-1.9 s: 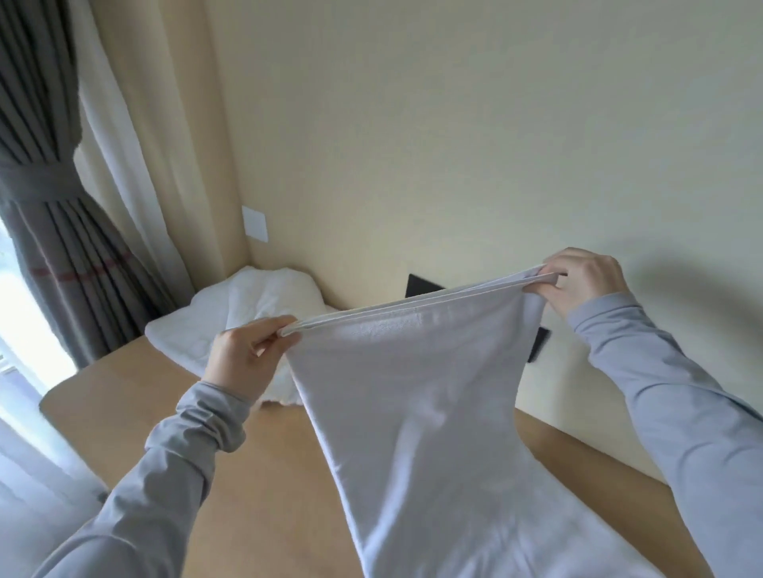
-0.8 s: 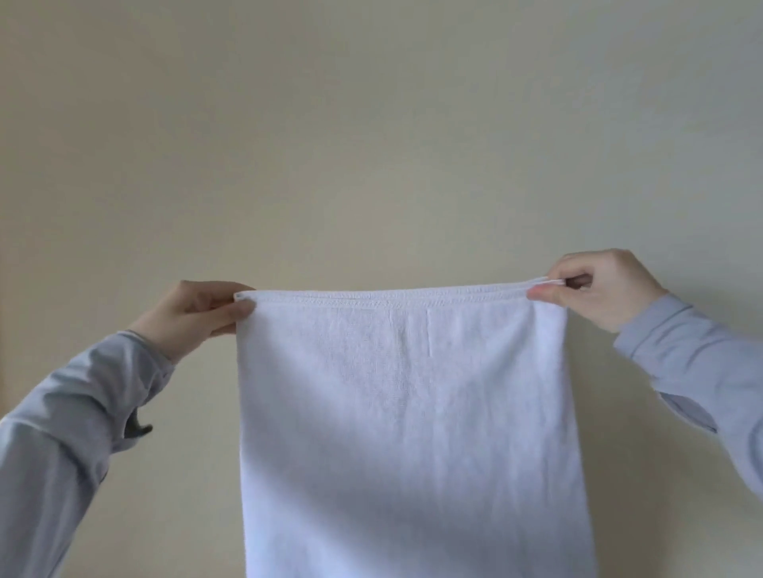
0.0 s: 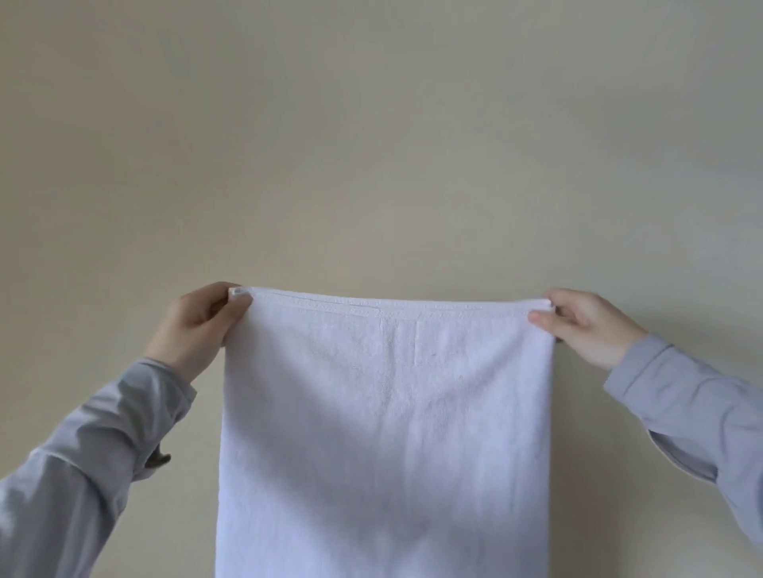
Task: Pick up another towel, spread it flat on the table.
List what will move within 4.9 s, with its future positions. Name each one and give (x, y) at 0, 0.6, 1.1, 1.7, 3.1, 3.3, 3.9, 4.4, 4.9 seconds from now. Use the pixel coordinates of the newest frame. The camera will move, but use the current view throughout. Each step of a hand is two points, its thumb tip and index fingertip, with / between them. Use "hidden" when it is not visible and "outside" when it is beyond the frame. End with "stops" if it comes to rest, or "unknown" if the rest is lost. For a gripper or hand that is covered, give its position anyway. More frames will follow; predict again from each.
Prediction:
white bath towel: (387, 447) (410, 463) (447, 443) (652, 456) outside outside outside outside outside
left hand: (254, 294)/(254, 310) (239, 266)/(245, 285) (243, 255)/(251, 261) (472, 279)/(474, 285) outside outside outside outside outside
right hand: (526, 316)/(552, 330) (552, 265)/(568, 273) (613, 241)/(628, 259) outside outside outside outside outside outside

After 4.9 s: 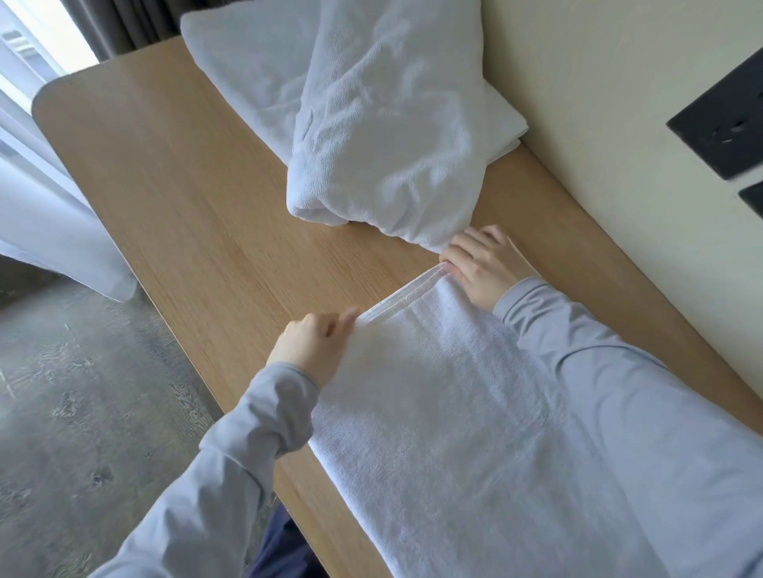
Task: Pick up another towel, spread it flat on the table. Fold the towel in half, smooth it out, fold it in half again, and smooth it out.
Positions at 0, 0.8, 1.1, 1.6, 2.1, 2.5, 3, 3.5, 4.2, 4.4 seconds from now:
white bath towel: (483, 453) (483, 454) (483, 455) (511, 455) (518, 488) (602, 552) (567, 543) (575, 532) (580, 541) (574, 535)
left hand: (358, 314)/(342, 344) (356, 322)/(335, 322) (335, 336)/(348, 309) (390, 357)/(364, 311) (393, 356)/(364, 306) (460, 414)/(447, 360) (469, 424)/(452, 358) (521, 514)/(500, 437) (522, 515)/(505, 437) (524, 519)/(510, 440)
right hand: (451, 263)/(454, 267) (436, 272)/(453, 267) (451, 274)/(440, 257) (492, 260)/(504, 225) (516, 331)/(530, 289) (440, 458)/(442, 418) (625, 412)/(659, 383) (657, 531)/(664, 480) outside/(575, 569) outside

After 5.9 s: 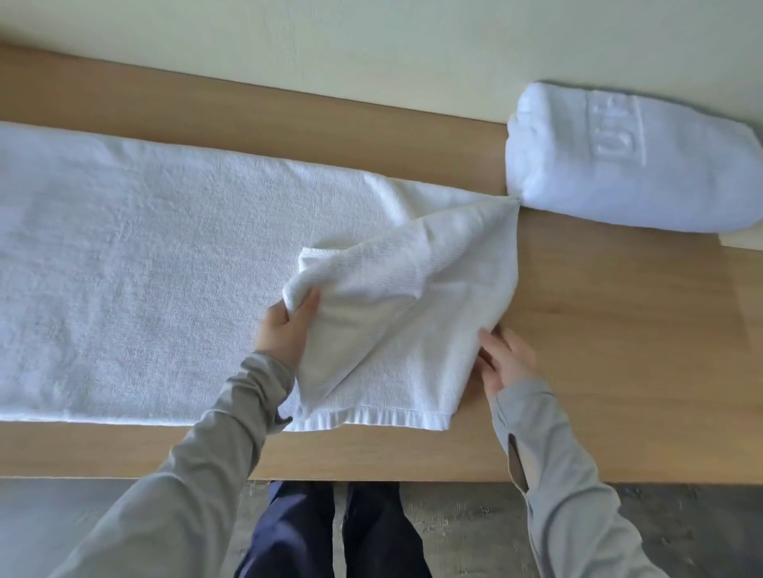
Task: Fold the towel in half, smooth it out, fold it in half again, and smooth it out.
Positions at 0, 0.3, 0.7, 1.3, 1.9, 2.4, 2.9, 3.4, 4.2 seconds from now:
white bath towel: (215, 292) (220, 292) (237, 289) (255, 292) (257, 293) (252, 291) (252, 289) (254, 292) (257, 293)
left hand: (317, 288)/(316, 311) (316, 289)/(308, 322) (316, 291)/(312, 323) (452, 449)/(467, 386) (385, 345)/(365, 300) (386, 341)/(364, 299) stops
right hand: (476, 331)/(476, 317) (434, 324)/(451, 312) (489, 356)/(495, 354) (520, 404)/(518, 415) (508, 393)/(519, 409) (409, 289)/(411, 259) (459, 225)/(462, 196) (451, 198)/(460, 169) (481, 221)/(490, 194)

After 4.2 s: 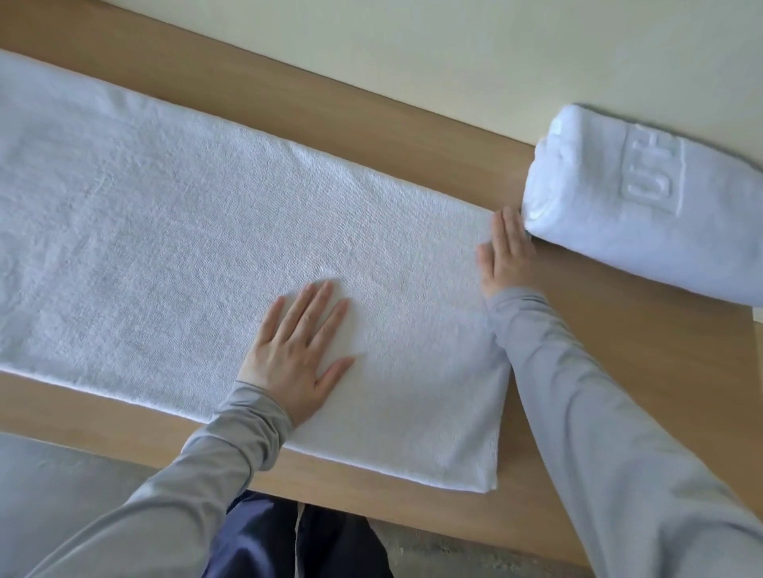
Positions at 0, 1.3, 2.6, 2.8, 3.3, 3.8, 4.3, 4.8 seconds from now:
white bath towel: (227, 274) (243, 286) (270, 305) (215, 305) (39, 241) (44, 236) (32, 217) (27, 225)
left hand: (349, 352)/(339, 297) (322, 365)/(265, 333) (523, 464)/(440, 437) (353, 447)/(315, 432) outside outside outside outside
right hand: (486, 243)/(502, 217) (476, 254)/(465, 220) (496, 119)/(501, 111) (422, 86)/(409, 42) outside outside outside outside

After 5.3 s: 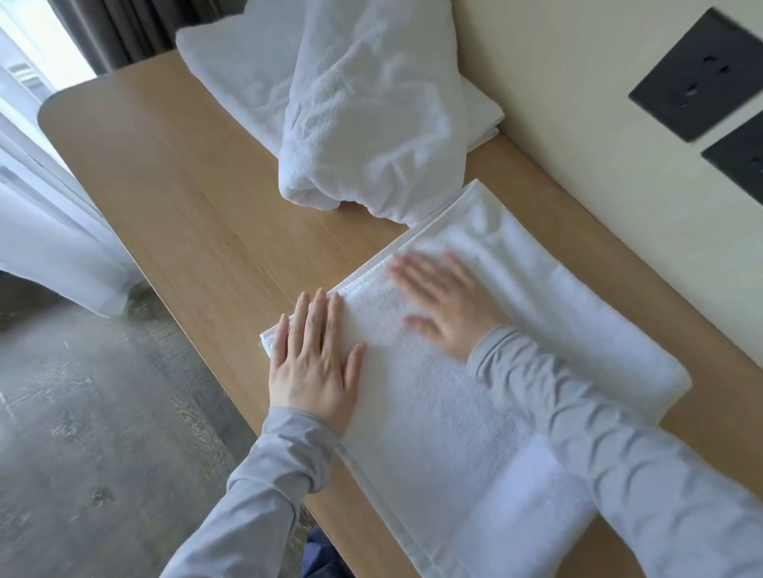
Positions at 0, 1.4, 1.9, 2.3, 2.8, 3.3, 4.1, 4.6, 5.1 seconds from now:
white bath towel: (465, 393) (563, 472) (550, 449) (543, 444) (539, 443) (539, 443) (542, 437) (543, 449) (535, 457)
left hand: (358, 340)/(329, 300) (466, 342)/(460, 348) (464, 351)/(452, 344) (450, 325)/(448, 346) (459, 328)/(449, 332) (459, 356)/(419, 364) (413, 399)/(359, 410) (433, 392)/(412, 367) (486, 451)/(447, 386)
right hand: (403, 314)/(394, 267) (518, 326)/(486, 309) (512, 329)/(497, 327) (550, 318)/(513, 310) (555, 315)/(519, 308) (466, 286)/(489, 289) (516, 247)/(534, 244) (536, 281)/(526, 258) (602, 335)/(618, 294)

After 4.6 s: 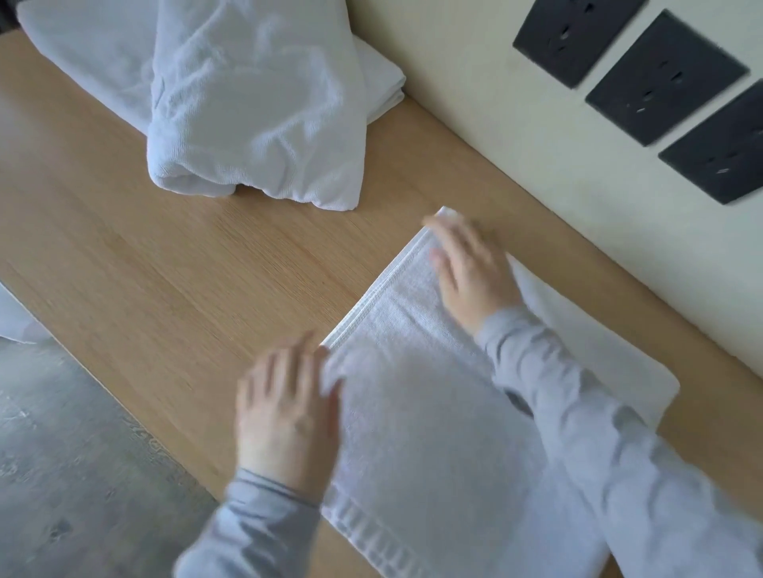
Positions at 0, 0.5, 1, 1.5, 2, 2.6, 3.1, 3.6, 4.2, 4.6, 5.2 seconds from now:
white bath towel: (453, 411) (457, 419) (447, 413) (451, 426) (554, 459) (535, 490) (529, 490) (532, 487) (593, 572) (556, 425) (554, 424)
left hand: (338, 373)/(320, 350) (405, 422)/(363, 364) (553, 542)/(491, 465) (375, 492)/(355, 501) (431, 402)/(395, 400) (514, 515)/(506, 426) outside/(457, 499) outside/(440, 513) (411, 527)/(444, 483) (514, 278)/(473, 286) (546, 282)/(506, 235)
right hand: (437, 245)/(427, 223) (515, 291)/(527, 248) (605, 366)/(610, 318) (527, 297)/(548, 277) (695, 412)/(719, 434) (532, 532)/(551, 480) outside outside outside (748, 449)/(732, 461) (701, 440)/(737, 477)

